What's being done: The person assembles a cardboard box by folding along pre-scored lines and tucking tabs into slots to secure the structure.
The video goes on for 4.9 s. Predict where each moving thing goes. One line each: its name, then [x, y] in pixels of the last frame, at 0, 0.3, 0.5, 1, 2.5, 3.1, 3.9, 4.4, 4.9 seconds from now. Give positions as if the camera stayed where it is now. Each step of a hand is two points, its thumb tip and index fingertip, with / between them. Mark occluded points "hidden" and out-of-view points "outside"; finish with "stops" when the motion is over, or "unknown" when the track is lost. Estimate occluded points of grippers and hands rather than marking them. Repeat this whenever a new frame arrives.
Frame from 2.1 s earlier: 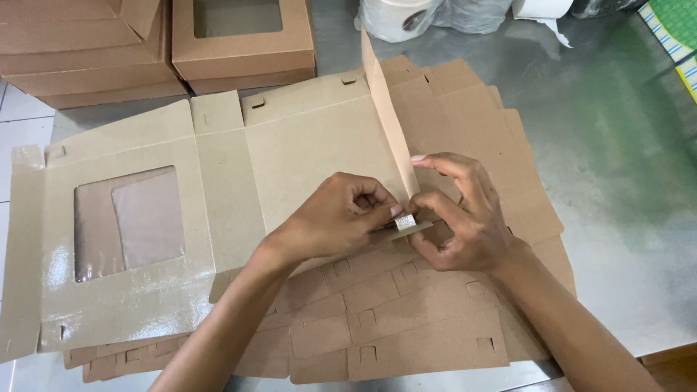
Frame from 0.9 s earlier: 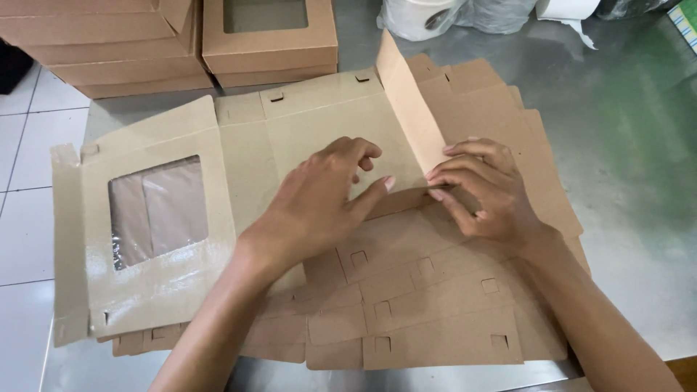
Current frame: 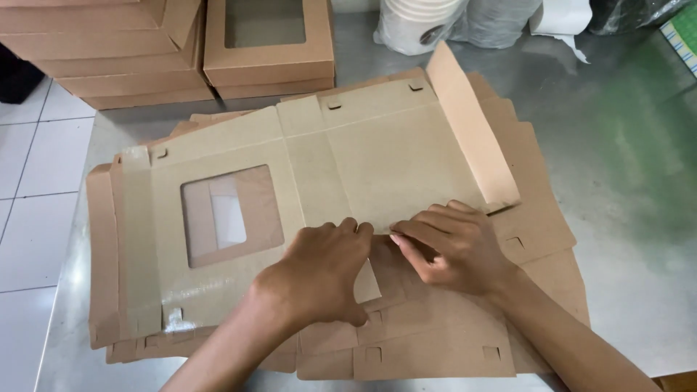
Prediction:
cardboard box with window lid: [318, 183] [347, 169] [349, 167] [346, 156] [350, 172] [351, 173] [356, 175] [353, 176] [342, 196]
left hand: [354, 319]/[359, 254] [339, 286]/[342, 243] [335, 246]/[336, 237] [373, 198]/[375, 197] [387, 210]/[389, 222] [392, 229]/[384, 239] [362, 252]/[378, 245] [357, 261]/[381, 247] [353, 272]/[367, 268]
right hand: [395, 233]/[396, 231] [405, 219]/[410, 222] [409, 214]/[416, 217] [416, 226]/[417, 233] [400, 227]/[406, 238] [399, 233]/[411, 235] [396, 239]/[412, 241] [398, 238]/[417, 246] [394, 280]/[407, 271]

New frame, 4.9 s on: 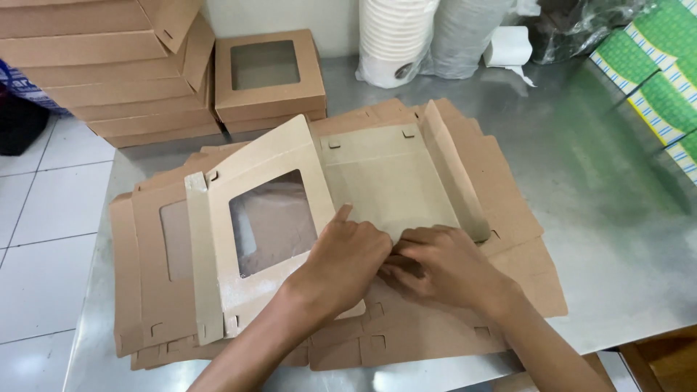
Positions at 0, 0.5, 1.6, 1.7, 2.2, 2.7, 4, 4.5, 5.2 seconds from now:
cardboard box with window lid: [338, 201] [421, 219] [425, 199] [429, 206] [445, 226] [442, 194] [419, 163] [416, 152] [416, 153]
left hand: [352, 265]/[364, 261] [360, 271]/[372, 296] [318, 219]/[320, 230] [315, 218]/[319, 232] [335, 200]/[337, 197] [327, 266]/[350, 232] [343, 204]/[341, 206] [364, 208]/[365, 216] [369, 208]/[372, 219]
right hand: [388, 270]/[399, 262] [403, 314]/[443, 337] [364, 268]/[347, 251] [362, 282]/[345, 257] [336, 263]/[339, 231] [357, 202]/[352, 182] [379, 254]/[365, 239] [382, 219]/[382, 223] [384, 213]/[379, 214]

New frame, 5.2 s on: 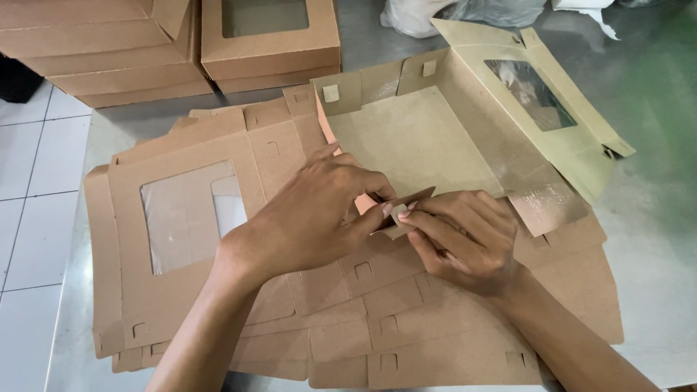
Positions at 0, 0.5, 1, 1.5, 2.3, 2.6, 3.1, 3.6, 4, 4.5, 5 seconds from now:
cardboard box with window lid: [463, 136] [457, 136] [453, 132] [455, 129] [462, 126] [462, 122] [466, 125] [460, 130] [459, 129] [451, 137] [447, 141]
left hand: [390, 209]/[394, 223] [393, 211]/[400, 212] [391, 205]/[392, 214] [390, 201]/[391, 214] [392, 198]/[396, 205] [396, 196]/[399, 209] [388, 198]/[392, 203] [386, 204]/[387, 213] [384, 207]/[386, 210] [368, 230]/[385, 218] [364, 239]/[382, 223]
right hand: [410, 214]/[404, 215] [415, 206]/[409, 211] [399, 206]/[399, 217] [401, 204]/[400, 213] [407, 201]/[405, 210] [405, 203]/[403, 214] [407, 203]/[405, 211] [400, 210]/[402, 225] [399, 207]/[404, 221] [393, 237]/[397, 227] [385, 254]/[383, 243]

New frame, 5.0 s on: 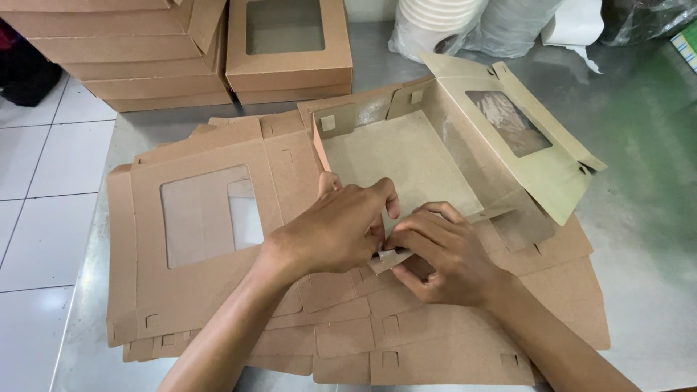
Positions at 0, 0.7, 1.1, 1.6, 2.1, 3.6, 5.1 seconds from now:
cardboard box with window lid: [449, 155] [451, 158] [437, 160] [438, 163] [447, 166] [439, 180] [416, 172]
left hand: [371, 241]/[388, 227] [373, 250]/[384, 238] [371, 253]/[363, 263] [372, 245]/[375, 265] [375, 255]/[371, 262] [340, 245]/[353, 212] [372, 247]/[375, 247]
right hand: [390, 257]/[388, 246] [392, 261]/[396, 260] [385, 273]/[389, 259] [384, 272]/[390, 263] [382, 267]/[389, 264] [433, 278]/[414, 277] [418, 230]/[404, 216]

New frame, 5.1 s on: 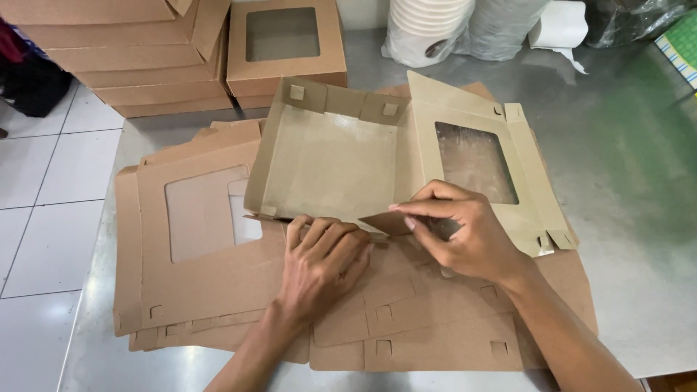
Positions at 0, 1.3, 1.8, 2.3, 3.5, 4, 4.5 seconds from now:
left hand: [365, 238]/[368, 238] [389, 237]/[382, 248] [388, 235]/[383, 250] [389, 239]/[389, 244] [382, 251]/[391, 243] [390, 257]/[391, 248] [391, 250]/[393, 250]
right hand: [408, 220]/[394, 207] [407, 227]/[393, 217] [415, 228]/[397, 217] [406, 229]/[390, 217] [398, 239]/[409, 252] [393, 234]/[399, 248] [400, 223]/[388, 232]

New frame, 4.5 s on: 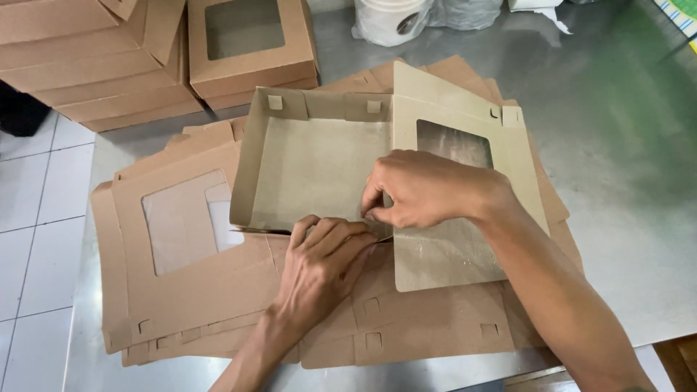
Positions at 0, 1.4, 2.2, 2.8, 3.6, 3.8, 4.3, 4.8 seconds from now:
cardboard box with window lid: [387, 163] [356, 191] [407, 151] [342, 129] [346, 110] [344, 114] [314, 144] [308, 146]
left hand: [370, 242]/[371, 242] [331, 199]/[317, 156] [289, 149]/[302, 132] [460, 239]/[402, 157] [405, 171]/[393, 159] [401, 177]/[393, 181] [372, 217]/[361, 219] [340, 202]/[337, 200]
right hand: [376, 214]/[366, 223] [466, 109]/[464, 119] [537, 107]/[546, 107] [428, 197]/[433, 216] [444, 210]/[474, 186] [463, 201]/[472, 186] [358, 214]/[372, 193] [350, 198]/[343, 190]

